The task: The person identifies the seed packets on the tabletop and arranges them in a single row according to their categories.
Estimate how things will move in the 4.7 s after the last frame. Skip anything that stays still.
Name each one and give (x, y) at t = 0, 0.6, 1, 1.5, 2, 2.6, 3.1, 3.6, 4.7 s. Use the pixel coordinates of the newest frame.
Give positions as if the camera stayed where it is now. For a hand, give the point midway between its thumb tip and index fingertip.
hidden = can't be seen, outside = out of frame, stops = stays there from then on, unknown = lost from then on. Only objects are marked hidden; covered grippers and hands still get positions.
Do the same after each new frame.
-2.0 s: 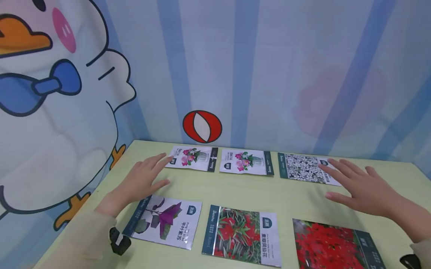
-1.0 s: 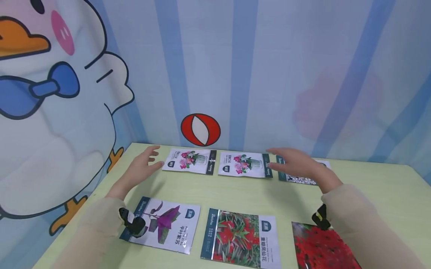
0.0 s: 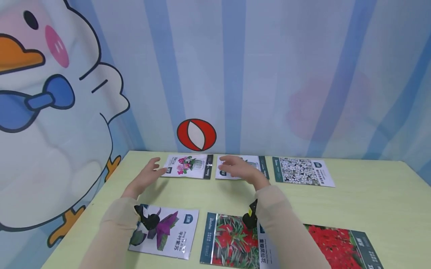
pink lotus seed packet: (187, 166) (187, 166) (188, 166) (188, 166) (183, 167) (180, 165) (188, 168) (186, 170) (167, 176)
right hand: (219, 161) (212, 160) (209, 160) (206, 162) (205, 162) (208, 163) (206, 164) (198, 168) (183, 180)

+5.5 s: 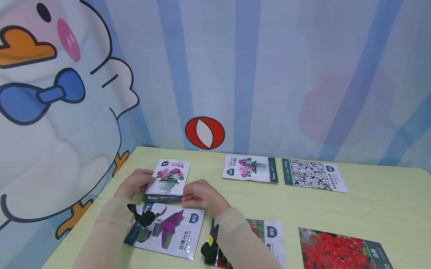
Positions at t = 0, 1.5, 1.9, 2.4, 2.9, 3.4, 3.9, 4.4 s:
left hand: (159, 173) (164, 160) (179, 158) (197, 158) (209, 161) (218, 163) (222, 164) (225, 167)
right hand: (184, 186) (202, 172) (224, 162) (254, 156) (271, 157) (273, 160) stops

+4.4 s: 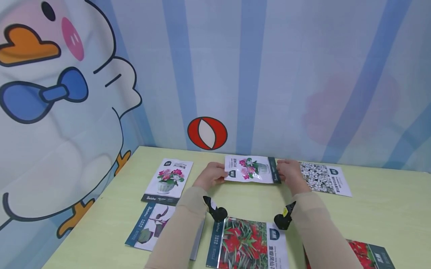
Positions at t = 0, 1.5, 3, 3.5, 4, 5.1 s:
pink lotus seed packet: (252, 169) (231, 154) (216, 179) (211, 181) (207, 183) (205, 186)
left hand: (227, 168) (214, 146) (212, 163) (200, 166) (196, 167) (195, 171)
right hand: (273, 162) (246, 161) (228, 180) (225, 182) (222, 184) (222, 185)

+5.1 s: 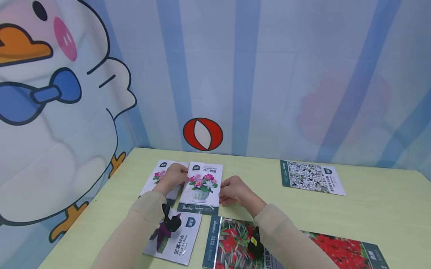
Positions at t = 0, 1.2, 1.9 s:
left hand: (191, 172) (193, 167) (210, 163)
right hand: (218, 186) (220, 184) (251, 170)

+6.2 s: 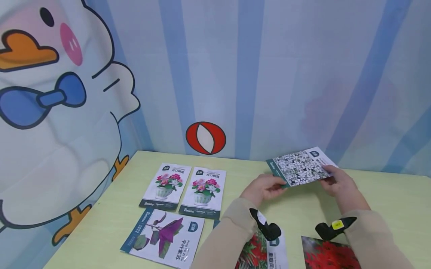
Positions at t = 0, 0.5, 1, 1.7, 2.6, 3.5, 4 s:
white flower seed packet: (302, 167) (298, 162) (278, 177) (258, 186) (248, 194) stops
left hand: (277, 176) (273, 170) (258, 170) (243, 175) (229, 184) (226, 183) (228, 178)

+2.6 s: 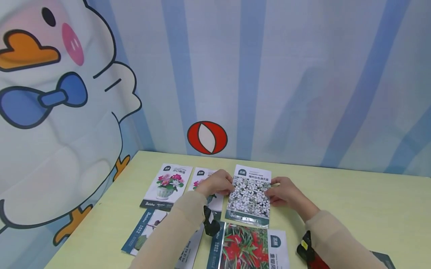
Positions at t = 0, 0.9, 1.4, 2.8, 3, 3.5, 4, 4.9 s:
purple leaf seed packet: (158, 232) (158, 232) (158, 232) (158, 232) (158, 232) (158, 232) (158, 232) (165, 238)
left hand: (231, 184) (227, 184) (229, 179) (166, 188) (155, 195) (143, 205) (146, 208) (149, 210)
right hand: (262, 185) (261, 185) (262, 185) (230, 198) (225, 202) (216, 211) (211, 214) (201, 221)

